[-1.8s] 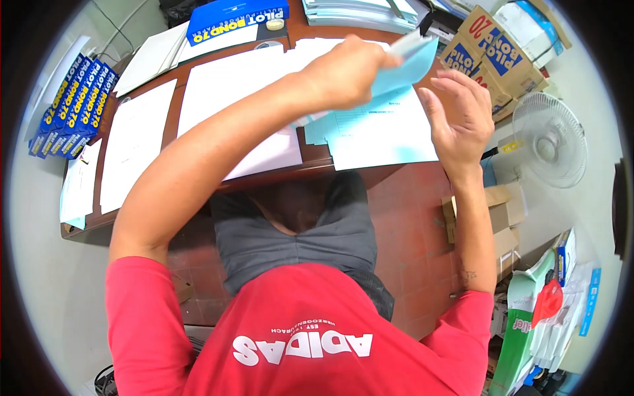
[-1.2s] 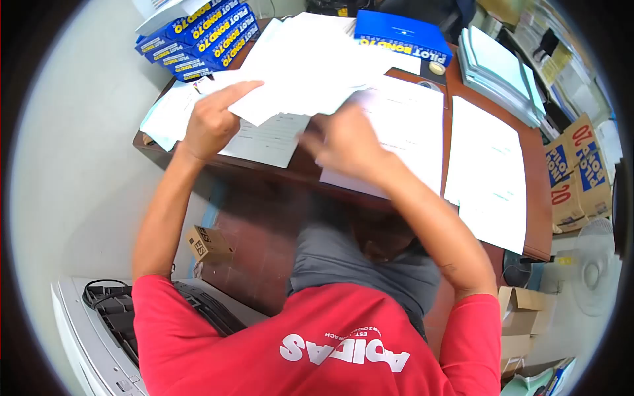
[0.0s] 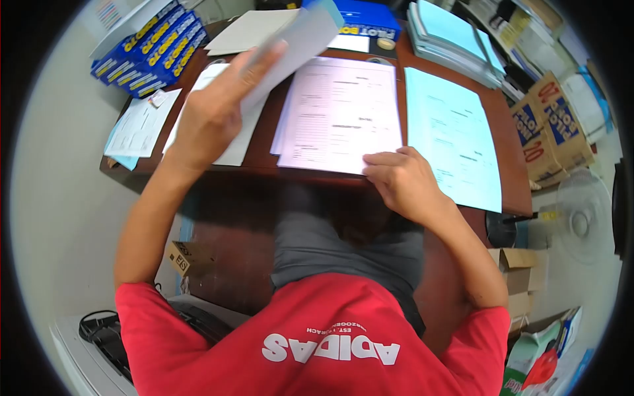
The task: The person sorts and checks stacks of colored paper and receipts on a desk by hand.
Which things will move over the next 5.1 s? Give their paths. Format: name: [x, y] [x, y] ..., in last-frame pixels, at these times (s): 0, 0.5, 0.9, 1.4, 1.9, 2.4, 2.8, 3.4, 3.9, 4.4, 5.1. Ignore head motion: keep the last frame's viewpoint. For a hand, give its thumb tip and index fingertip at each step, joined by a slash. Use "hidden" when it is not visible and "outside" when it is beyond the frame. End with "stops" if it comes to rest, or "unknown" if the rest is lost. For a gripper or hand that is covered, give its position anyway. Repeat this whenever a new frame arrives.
stack of blue, pink and white papers: [282, 54] [353, 97] [394, 55] [485, 141] [483, 134] [484, 129] [453, 104] [217, 29] [220, 95] [218, 100] [196, 61]
left hand: [238, 87]/[284, 51] [313, 130]/[326, 123] [375, 37]/[434, 14] [475, 182]/[473, 163] [480, 187]/[472, 168] [475, 132]/[477, 127] [459, 110]/[487, 103] outside [199, 145]/[202, 143] [197, 162]/[202, 135] [163, 81]/[175, 51]
right hand: [374, 175]/[377, 175] [415, 152]/[423, 113] [481, 210]/[481, 196] [481, 198]/[483, 192] [492, 191]/[486, 184] [534, 155]/[548, 151] [474, 188]/[477, 167] [456, 163]/[463, 146] [236, 171]/[239, 159] [233, 145]/[240, 138] [372, 184]/[369, 159]

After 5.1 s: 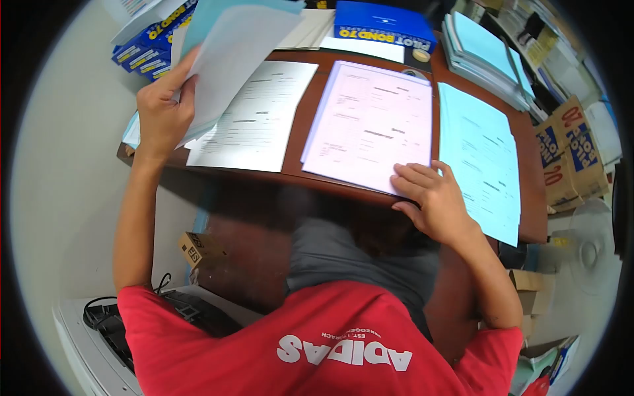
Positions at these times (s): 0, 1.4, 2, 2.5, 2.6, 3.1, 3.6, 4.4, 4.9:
stack of blue, pink and white papers: [230, 59] [455, 91] [500, 159] [527, 118] [518, 111] [456, 67] [369, 55] [399, 86] [380, 121]
light blue printed sheet: hidden hidden hidden [514, 166] [514, 168] [495, 162] [487, 150] [516, 158] [516, 158]
left hand: [191, 77]/[207, 46] [430, 73]/[475, 77] [484, 201]/[490, 196] [519, 83]/[506, 87] [500, 68]/[487, 71] outside [276, 31]/[262, 9] [308, 61]/[304, 38] [323, 104]/[302, 75]
right hand: [402, 204]/[401, 179] [499, 229]/[499, 224] [516, 219]/[520, 212] [477, 196]/[497, 179] [494, 193]/[517, 180] [494, 212]/[509, 167] [478, 206]/[473, 182] [483, 109]/[473, 95] [438, 127]/[437, 119]

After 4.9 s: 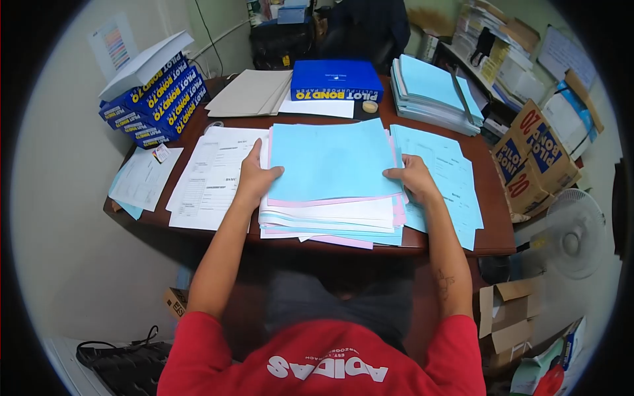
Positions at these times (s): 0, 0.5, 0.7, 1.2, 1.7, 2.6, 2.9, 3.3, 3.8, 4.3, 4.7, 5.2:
stack of blue, pink and white papers: [332, 178] [335, 176] [332, 179] [332, 180] [332, 172] [340, 137] [346, 123] [343, 135] [343, 103] [340, 113] [339, 125] [341, 104]
left hand: [281, 169]/[262, 142] [281, 170]/[258, 142] [281, 169]/[258, 141] [281, 173]/[269, 127] [286, 162]/[278, 150] [287, 129]/[276, 109] [290, 113]/[285, 96] [296, 129]/[280, 107] [289, 120]/[275, 95] [293, 115]/[273, 89] [295, 121]/[275, 97] [296, 104]/[283, 90]
right hand: [384, 174]/[385, 167] [386, 174]/[385, 165] [387, 174]/[386, 165] [384, 172]/[390, 166] [387, 163]/[390, 155] [404, 137]/[421, 112] [401, 120]/[412, 104] [399, 136]/[413, 119] [401, 125]/[419, 102] [397, 113]/[409, 99] [390, 127]/[406, 111] [400, 108]/[412, 93]

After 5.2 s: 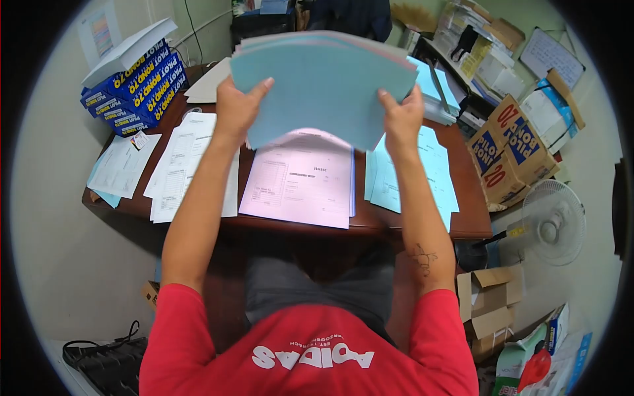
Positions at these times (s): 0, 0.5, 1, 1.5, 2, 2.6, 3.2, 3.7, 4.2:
stack of blue, pink and white papers: [320, 87] [322, 115] [325, 101] [324, 113] [324, 87] [313, 111] [316, 94] [323, 100] [314, 72]
left hand: [276, 86]/[264, 73] [272, 99]/[258, 79] [277, 106]/[270, 93] [272, 99]/[241, 71] [278, 94]/[278, 90] [287, 119]/[288, 107] [276, 88]/[276, 83] [282, 106]/[275, 91] [265, 70]/[213, 33]
right hand: [377, 92]/[389, 79] [373, 104]/[400, 85] [379, 104]/[393, 92] [376, 109]/[381, 94] [388, 57]/[423, 37] [342, 126]/[341, 111] [366, 111]/[363, 92] [362, 114]/[368, 100] [382, 80]/[377, 61]

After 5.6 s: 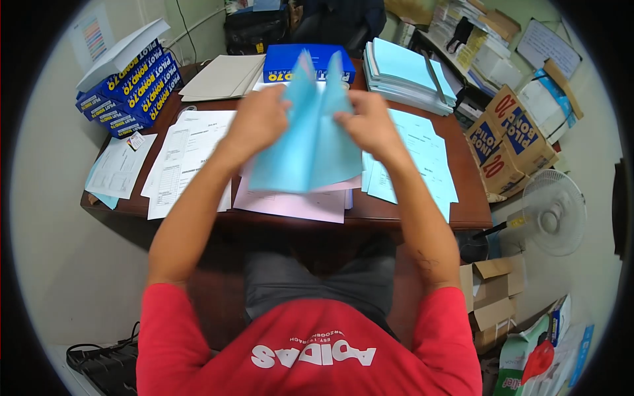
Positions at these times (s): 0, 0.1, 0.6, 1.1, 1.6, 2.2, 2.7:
stack of blue, pink and white papers: [307, 134] [312, 99] [305, 105] [312, 111] stops
left hand: [278, 106]/[277, 102] [256, 83]/[257, 78] [248, 91]/[247, 81] [263, 100]/[260, 86] [257, 108]/[246, 87] [254, 104]/[248, 61] [254, 107]/[253, 65]
right hand: [337, 116]/[334, 107] [363, 102]/[359, 91] [370, 114]/[369, 102] [376, 105]/[381, 91] [379, 109]/[388, 90] [387, 103]/[391, 69] [386, 104]/[385, 74]

